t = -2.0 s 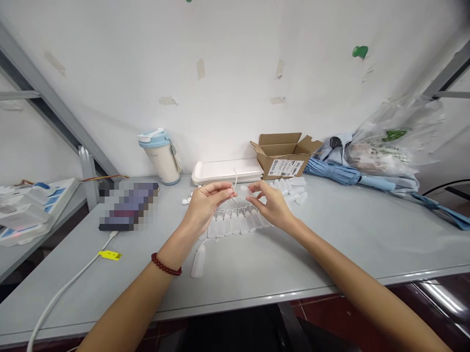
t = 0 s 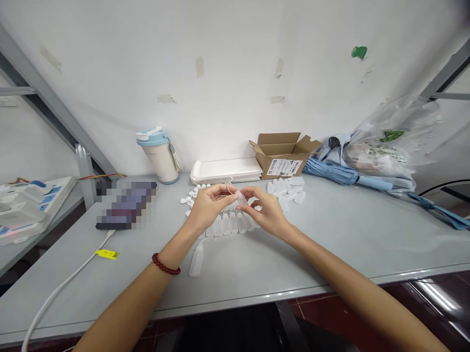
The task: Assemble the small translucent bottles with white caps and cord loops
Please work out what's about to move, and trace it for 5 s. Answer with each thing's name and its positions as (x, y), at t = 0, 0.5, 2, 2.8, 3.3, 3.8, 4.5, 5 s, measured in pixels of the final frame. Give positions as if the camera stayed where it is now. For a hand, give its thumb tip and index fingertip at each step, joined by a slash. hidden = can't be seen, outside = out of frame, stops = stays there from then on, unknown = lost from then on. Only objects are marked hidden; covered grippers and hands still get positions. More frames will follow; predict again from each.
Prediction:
small translucent bottle: (241, 199) (241, 199) (228, 229) (206, 271) (205, 261) stops
left hand: (240, 195)/(239, 192) (239, 196)/(238, 190) (229, 242)/(234, 225) (202, 290)/(214, 264) (200, 276)/(212, 247) (201, 283)/(204, 248) (204, 283)/(210, 246) (204, 282)/(211, 248)
right hand: (238, 206)/(238, 196) (239, 203)/(240, 194) (221, 231)/(231, 223) (214, 272)/(215, 271) (214, 267)/(212, 262) (213, 266)/(210, 258) (223, 246)/(219, 244) (223, 241)/(223, 242)

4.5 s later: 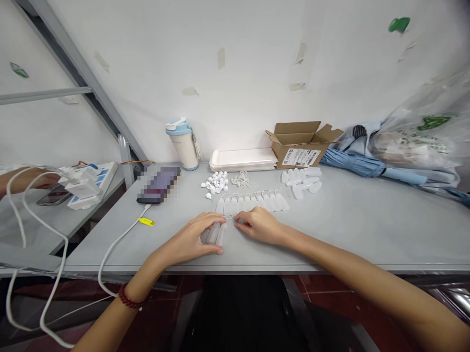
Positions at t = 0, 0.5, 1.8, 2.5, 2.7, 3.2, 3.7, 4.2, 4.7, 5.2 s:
small translucent bottle: hidden hidden hidden hidden hidden hidden (290, 175) (284, 177) (279, 173) (254, 180)
left hand: (222, 250)/(228, 222) (222, 249)/(228, 224) (221, 246)/(224, 222) (223, 248)/(224, 223) (223, 236)/(223, 217) (236, 175)/(240, 177) (227, 183)/(238, 180) (226, 177)/(239, 171) (239, 171)/(239, 170) (250, 176)/(247, 175)
right hand: (238, 224)/(234, 223) (238, 220)/(238, 222) (226, 250)/(236, 235) (227, 250)/(237, 234) (228, 246)/(237, 227) (275, 173)/(278, 181) (294, 173)/(288, 173) (285, 177)/(281, 179) (282, 177)/(278, 178) (257, 186)/(260, 179)

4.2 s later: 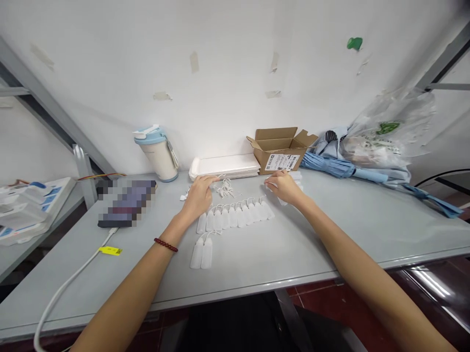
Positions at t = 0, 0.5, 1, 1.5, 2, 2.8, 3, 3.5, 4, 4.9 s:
small translucent bottle: (267, 183) (262, 179) (237, 190) (237, 193) (238, 191) (241, 194) (243, 195) (243, 196) (243, 197) (238, 206)
white cord loop: (220, 177) (222, 180) (227, 179) (230, 181) (231, 180) (239, 181) (241, 182) (241, 180) hidden hidden
left hand: (207, 188)/(221, 180) (220, 181)/(220, 180) (232, 187)/(229, 185) (234, 189)/(232, 186) (235, 190)/(231, 180) (239, 201)/(242, 188) (245, 206)/(245, 188) (246, 206)/(245, 185) (246, 205)/(247, 189) (241, 215)/(240, 193)
right hand: (268, 183)/(265, 185) (265, 184)/(261, 185) (241, 197)/(243, 189) (239, 201)/(238, 186) (238, 199)/(239, 187) (239, 197)/(245, 190) (239, 195)/(247, 190) (242, 192)/(249, 188) (242, 193)/(248, 189) (238, 200)/(242, 197)

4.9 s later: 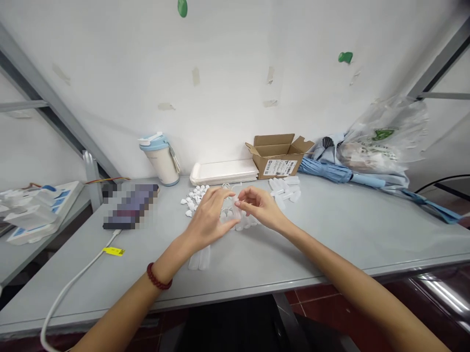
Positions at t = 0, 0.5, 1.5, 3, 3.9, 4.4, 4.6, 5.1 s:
small translucent bottle: (236, 209) (217, 265) (215, 257) stops
small translucent bottle: hidden hidden hidden (277, 193) (244, 196) (235, 200) (237, 198) (237, 195)
left hand: (238, 219)/(237, 197) (215, 280)/(219, 253) (212, 270)/(217, 246) (217, 200)/(222, 198) (226, 191)/(224, 192) (232, 197)/(234, 195) (232, 199)/(237, 196) (233, 200)/(240, 199)
right hand: (235, 204)/(239, 201) (231, 250)/(222, 258) (228, 252)/(222, 255) (279, 195)/(282, 198) (244, 201)/(247, 201) (238, 204)/(235, 199) (239, 202)/(235, 191) (240, 198)/(239, 190)

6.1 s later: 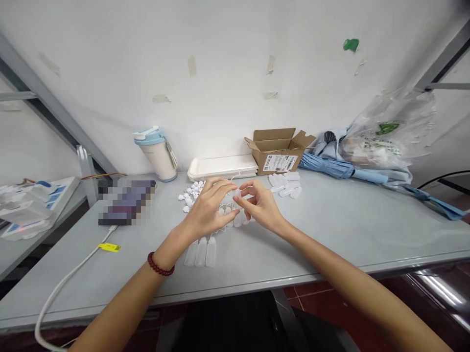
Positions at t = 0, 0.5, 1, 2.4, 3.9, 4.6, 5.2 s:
small translucent bottle: (236, 199) (221, 259) (218, 253) stops
small translucent bottle: hidden hidden hidden (276, 187) (237, 193) stops
left hand: (235, 209)/(240, 190) (217, 274)/(226, 248) (217, 266)/(225, 243) (208, 190)/(217, 188) (232, 188)/(231, 187) (236, 190)/(237, 190) (238, 191)/(237, 191)
right hand: (235, 198)/(240, 192) (241, 248)/(225, 253) (240, 255)/(227, 252) (286, 188)/(274, 186) (240, 199)/(234, 188) (237, 198)/(233, 188) (238, 194)/(236, 190)

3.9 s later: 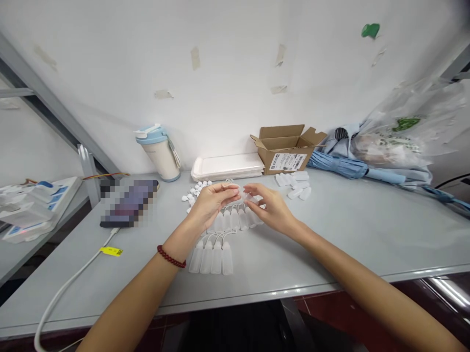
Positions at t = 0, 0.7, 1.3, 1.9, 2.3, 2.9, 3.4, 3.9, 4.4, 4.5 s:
small translucent bottle: (244, 195) (245, 196) (246, 193) (247, 200) (238, 260) stops
white cord loop: (232, 182) (232, 182) (240, 181) hidden hidden hidden (236, 236) stops
left hand: (239, 190)/(237, 188) (243, 191)/(244, 192) (246, 193)/(244, 192) (249, 209)/(249, 192) (240, 274)/(243, 247) (237, 274)/(241, 254) (226, 211)/(229, 210) (223, 195)/(232, 198) (214, 190)/(227, 177) (215, 192)/(228, 181)
right hand: (247, 201)/(241, 189) (245, 201)/(240, 190) (246, 196)/(243, 191) (247, 195)/(243, 196) (248, 258)/(254, 264) (249, 264)/(247, 267) (262, 227)/(263, 232) (289, 181)/(279, 179) (281, 183)/(275, 182) (280, 184)/(275, 183)

